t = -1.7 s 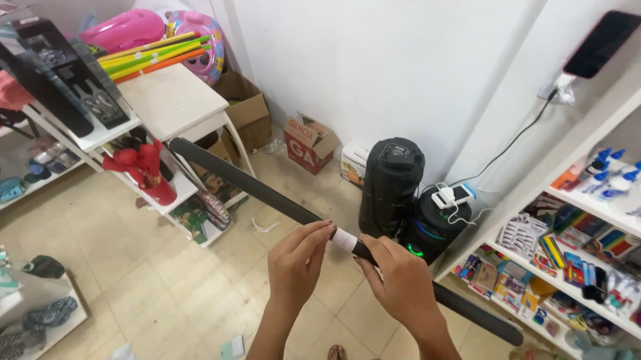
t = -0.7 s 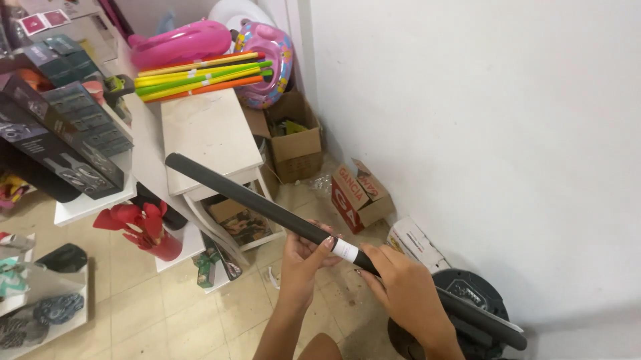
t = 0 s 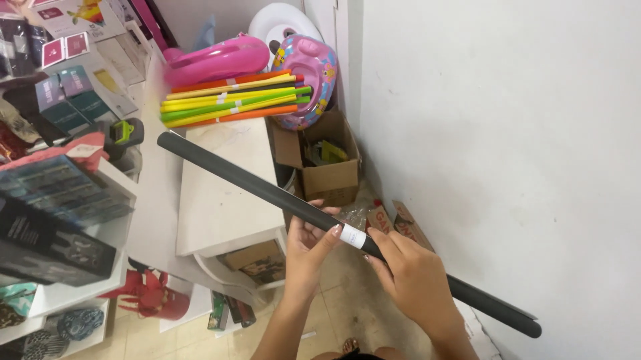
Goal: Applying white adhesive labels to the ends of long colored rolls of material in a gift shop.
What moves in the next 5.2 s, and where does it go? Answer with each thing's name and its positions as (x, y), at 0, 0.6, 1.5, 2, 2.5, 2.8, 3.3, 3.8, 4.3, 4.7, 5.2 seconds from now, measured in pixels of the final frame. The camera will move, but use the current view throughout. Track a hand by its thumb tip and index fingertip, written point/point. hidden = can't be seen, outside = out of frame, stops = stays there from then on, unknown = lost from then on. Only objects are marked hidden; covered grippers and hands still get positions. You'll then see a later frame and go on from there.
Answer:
black paper roll with white label: (352, 236) (335, 119) (281, 75) (261, 76) (247, 54) (239, 65) (230, 78) (228, 81) stops
left hand: (338, 228)/(323, 204) (323, 110)/(286, 100) (273, 65)/(232, 76) (253, 67)/(217, 82) (240, 52)/(220, 48) (234, 63)/(215, 59) (223, 76)/(208, 72) (222, 83)/(209, 79) (223, 82)/(213, 83) (218, 80)/(209, 81) (210, 85)/(202, 85)
right hand: (371, 257)/(371, 232) (353, 132)/(348, 118) (296, 84)/(290, 74) (273, 80)/(268, 74) (258, 57)/(253, 52) (249, 69)/(245, 65) (240, 82)/(236, 77) (241, 81)/(233, 78) (242, 86)/(233, 82) (232, 81)/(223, 76) (214, 80)/(207, 78)

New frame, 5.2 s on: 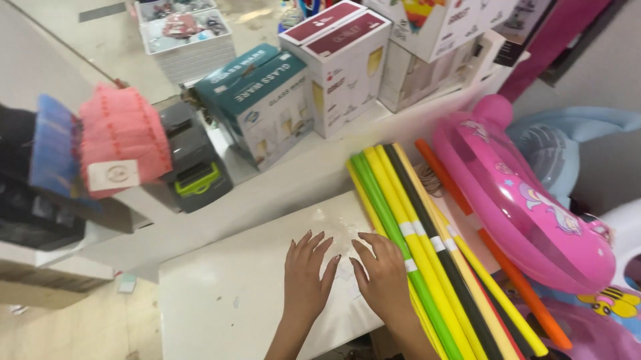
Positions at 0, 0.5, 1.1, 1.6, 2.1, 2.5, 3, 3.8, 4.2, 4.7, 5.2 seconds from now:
left hand: (335, 259)/(332, 242) (202, 341)/(195, 320) outside outside outside outside outside outside outside outside outside
right hand: (356, 258)/(353, 244) (222, 329)/(213, 316) outside outside outside outside outside outside outside outside outside

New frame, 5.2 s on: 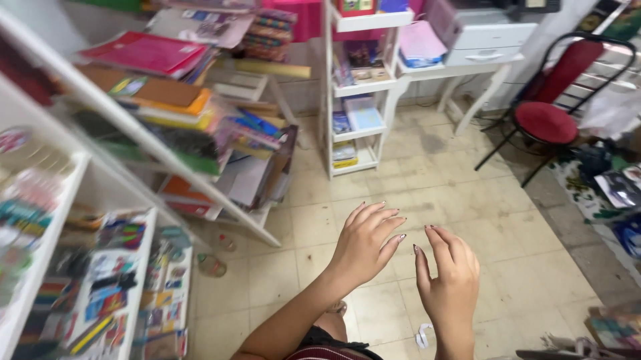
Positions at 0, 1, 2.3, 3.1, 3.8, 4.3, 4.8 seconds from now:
left hand: (401, 237)/(403, 221) (629, 186)/(638, 180) outside outside outside outside outside
right hand: (420, 248)/(425, 231) (629, 199)/outside outside outside outside outside outside

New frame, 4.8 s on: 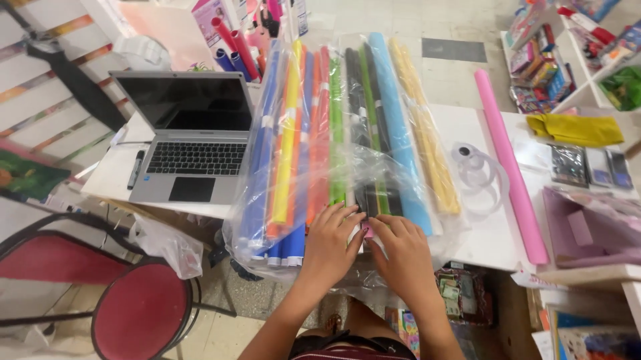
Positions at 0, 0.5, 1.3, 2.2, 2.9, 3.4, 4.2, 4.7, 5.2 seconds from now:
red paper roll with white label: (319, 140) (319, 140) (319, 140) (319, 140) (332, 141) (336, 148) (345, 179) (353, 198) (370, 247)
left hand: (363, 228)/(364, 215) (349, 192)/(347, 178) (332, 193)/(329, 182) (326, 193)/(321, 181) (326, 191)/(327, 184) (334, 194)/(332, 181) (360, 258)/(358, 229) (382, 300)/(377, 266) (404, 348)/(407, 336)
right hand: (370, 240)/(368, 222) (359, 197)/(357, 180) (339, 201)/(333, 184) (331, 192)/(330, 178) (331, 194)/(342, 173) (333, 198)/(341, 180) (371, 231)/(368, 215) (381, 266)/(367, 249) outside/(403, 340)

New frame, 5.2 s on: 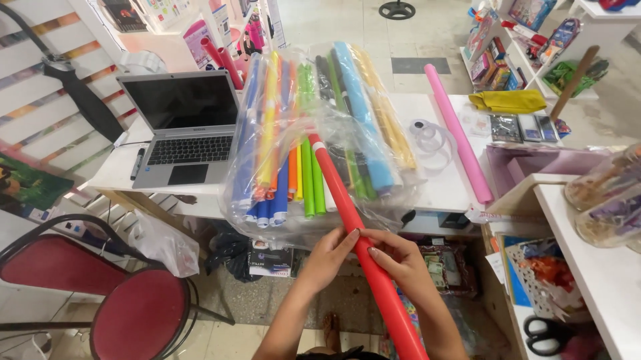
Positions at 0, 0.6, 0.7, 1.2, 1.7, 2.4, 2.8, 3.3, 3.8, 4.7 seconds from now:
red paper roll with white label: (342, 198) (368, 268) (372, 273) (391, 249) (367, 141) (324, 91) (334, 93) (316, 92) (361, 110) (352, 114)
left hand: (357, 231)/(365, 236) (394, 321)/(401, 312) (401, 334)/(407, 320) (416, 335)/(417, 308) (381, 216)/(381, 194) (337, 151)/(345, 145) (341, 140)/(351, 134) (288, 46)/(311, 36) (355, 85)/(374, 83) (352, 94)/(369, 90)
right hand: (370, 250)/(360, 234) (411, 344)/(394, 314) outside/(400, 328) outside/(410, 317) (375, 258)/(377, 229) (332, 186)/(334, 172) (333, 171)/(335, 156) (331, 182)/(333, 171) (345, 163)/(350, 158) (345, 129)/(347, 117)

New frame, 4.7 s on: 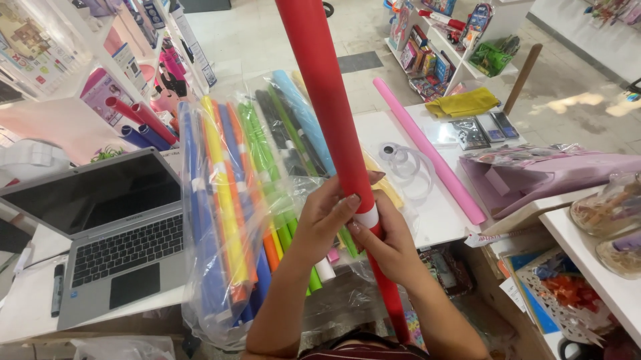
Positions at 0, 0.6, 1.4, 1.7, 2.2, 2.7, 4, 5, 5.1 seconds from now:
red paper roll with white label: (366, 215) (335, 206) (369, 173) (363, 159) (359, 160) stops
roll of white adhesive labels with loose strip: (404, 169) (404, 169) (404, 169) (404, 169) (404, 169) (403, 160) (412, 157) (414, 151) (415, 149)
left hand: (364, 195)/(379, 179) (325, 198)/(337, 177) (387, 190)/(366, 170) (383, 172)/(356, 158) (375, 179)/(371, 160) (429, 179)/(431, 170) (440, 164)/(438, 155) (447, 157)/(445, 157) (445, 162)/(442, 162)
right hand: (352, 224)/(349, 206) (341, 264)/(338, 245) (374, 226)/(376, 205) (375, 199)/(379, 181) (377, 204)/(378, 177) (432, 187)/(433, 168) (445, 164)/(453, 149) (442, 157)/(438, 157) (443, 156)/(438, 157)

